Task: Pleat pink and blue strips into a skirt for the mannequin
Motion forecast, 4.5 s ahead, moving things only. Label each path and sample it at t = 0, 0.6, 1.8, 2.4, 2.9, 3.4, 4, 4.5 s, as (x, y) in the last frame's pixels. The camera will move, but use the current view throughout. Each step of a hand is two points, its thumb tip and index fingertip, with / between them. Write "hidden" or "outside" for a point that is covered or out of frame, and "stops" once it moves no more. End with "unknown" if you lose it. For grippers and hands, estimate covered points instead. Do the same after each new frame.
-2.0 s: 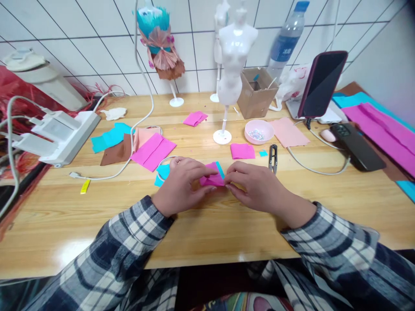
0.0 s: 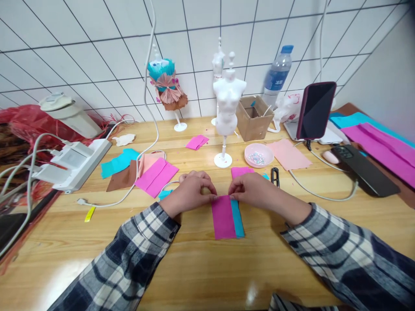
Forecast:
left hand: (216, 198)/(215, 197) (215, 196)/(214, 197) (209, 197)/(210, 201) (210, 205)/(220, 194) (223, 220)/(227, 200) (222, 220)/(227, 200) (210, 218)/(218, 200) (211, 198)/(211, 187)
right hand: (233, 196)/(230, 197) (232, 193)/(229, 195) (235, 198)/(236, 202) (242, 205)/(232, 201) (242, 205)/(231, 200) (243, 202)/(232, 200) stops

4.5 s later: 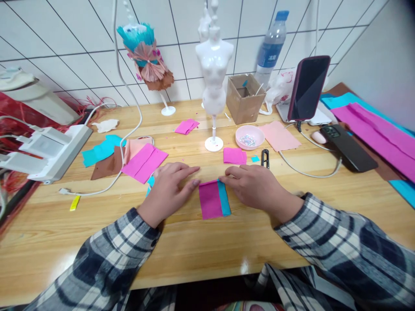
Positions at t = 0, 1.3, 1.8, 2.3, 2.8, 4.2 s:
pink and blue layered paper strip: (214, 199) (236, 131) (213, 168) (214, 170) (214, 171) (212, 172)
left hand: (200, 180)/(201, 170) (205, 177)/(196, 154) (212, 191)/(212, 183) (214, 187)/(212, 181) (211, 185)/(210, 186) (206, 179)/(201, 180)
right hand: (232, 182)/(221, 179) (254, 138)/(250, 136) (226, 178)/(228, 180) (226, 180)/(229, 181) (226, 181)/(227, 182) (227, 182)/(230, 181)

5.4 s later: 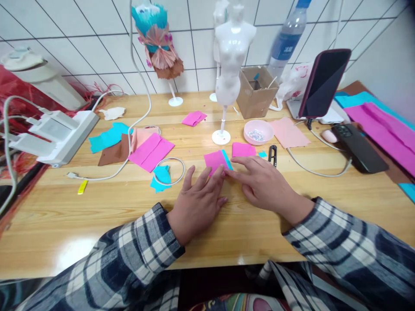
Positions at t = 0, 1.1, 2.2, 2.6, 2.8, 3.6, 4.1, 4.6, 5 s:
pink and blue layered paper strip: (218, 163) (214, 164) (214, 169) (213, 173) (207, 176) (201, 171) (203, 177) (207, 183) (207, 177)
left hand: (226, 198)/(227, 176) (215, 177)/(217, 170) (210, 175)/(211, 177) (213, 174)/(212, 174) (211, 170)/(208, 169) (208, 165)/(208, 158) (211, 170)/(212, 168) (218, 178)/(216, 177) (218, 178)/(216, 176)
right hand: (243, 183)/(225, 172) (230, 170)/(229, 173) (231, 173)/(229, 175) (227, 171)/(225, 172) (225, 170)/(224, 173) (221, 171)/(220, 173) (217, 176)/(213, 159) (217, 177)/(215, 173) (225, 168)/(224, 168)

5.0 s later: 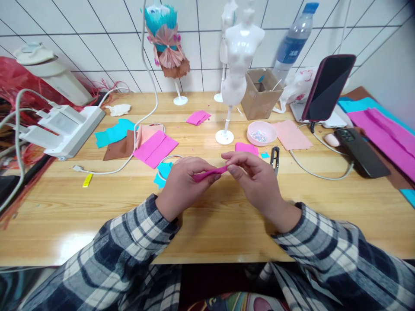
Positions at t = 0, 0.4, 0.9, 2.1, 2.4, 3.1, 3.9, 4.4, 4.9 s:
pink and blue layered paper strip: (211, 174) (220, 169) (210, 184) (208, 179) (212, 180) (216, 189) (214, 182) (211, 180) (223, 173)
left hand: (222, 175)/(219, 174) (220, 176)/(217, 171) (218, 175)/(215, 156) (207, 173)/(210, 174) (209, 172)/(208, 172) (215, 174)/(213, 173) (210, 164)/(205, 165) (209, 163)/(204, 164) (210, 179)/(217, 175)
right hand: (229, 165)/(228, 166) (236, 158)/(235, 159) (223, 170)/(222, 170) (222, 178)/(221, 172) (225, 175)/(221, 175) (220, 175)/(216, 176) (229, 168)/(217, 163) (225, 170)/(219, 167) (243, 181)/(232, 184)

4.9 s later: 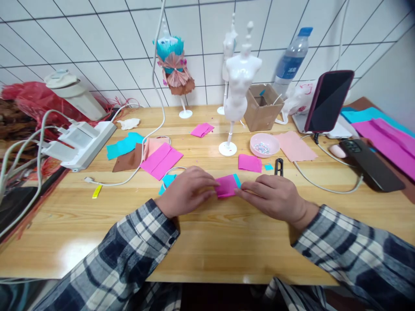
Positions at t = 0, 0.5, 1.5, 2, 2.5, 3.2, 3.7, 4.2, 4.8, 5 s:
thin white tape roll: (175, 180) (175, 180) (175, 180) (175, 180) (175, 165) (169, 155) (202, 166) (210, 177) stops
left hand: (214, 192)/(220, 188) (215, 187)/(222, 186) (219, 199)/(220, 201) (167, 188)/(171, 176) (174, 174)/(176, 175) (182, 171)/(176, 145) (213, 182)/(218, 158) (219, 199)/(227, 197) (217, 196)/(222, 198) (219, 194)/(221, 203)
right hand: (247, 194)/(236, 196) (233, 196)/(228, 191) (229, 200)/(228, 198) (242, 185)/(237, 182) (230, 194)/(225, 188) (229, 196)/(222, 190) (242, 185)/(236, 171) (223, 188)/(222, 181) (226, 187)/(219, 174) (225, 187)/(222, 187)

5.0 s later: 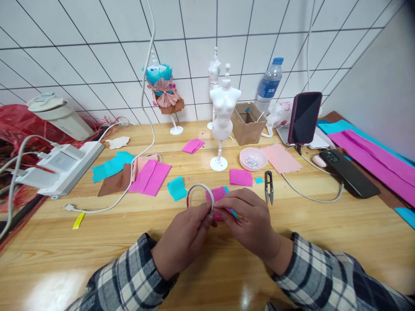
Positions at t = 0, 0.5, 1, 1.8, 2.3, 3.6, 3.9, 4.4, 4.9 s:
thin white tape roll: (201, 201) (188, 194) (176, 186) stops
small piece of white tape: hidden (222, 222) (221, 203) (215, 208) (212, 212) (215, 213) (216, 212) (214, 212) (212, 211)
left hand: (213, 216)/(216, 224) (188, 197)/(190, 215) (191, 194)/(190, 194) (214, 211)/(217, 221) (213, 215)/(217, 220) (214, 217)/(216, 223) (214, 216)/(217, 222) stops
right hand: (219, 208)/(216, 209) (227, 218)/(223, 225) (221, 205)/(220, 206) (223, 207)/(219, 199) (219, 215)/(214, 213) (221, 214)/(218, 217) (220, 212)/(219, 216) (219, 214)/(217, 217) (219, 214)/(212, 211)

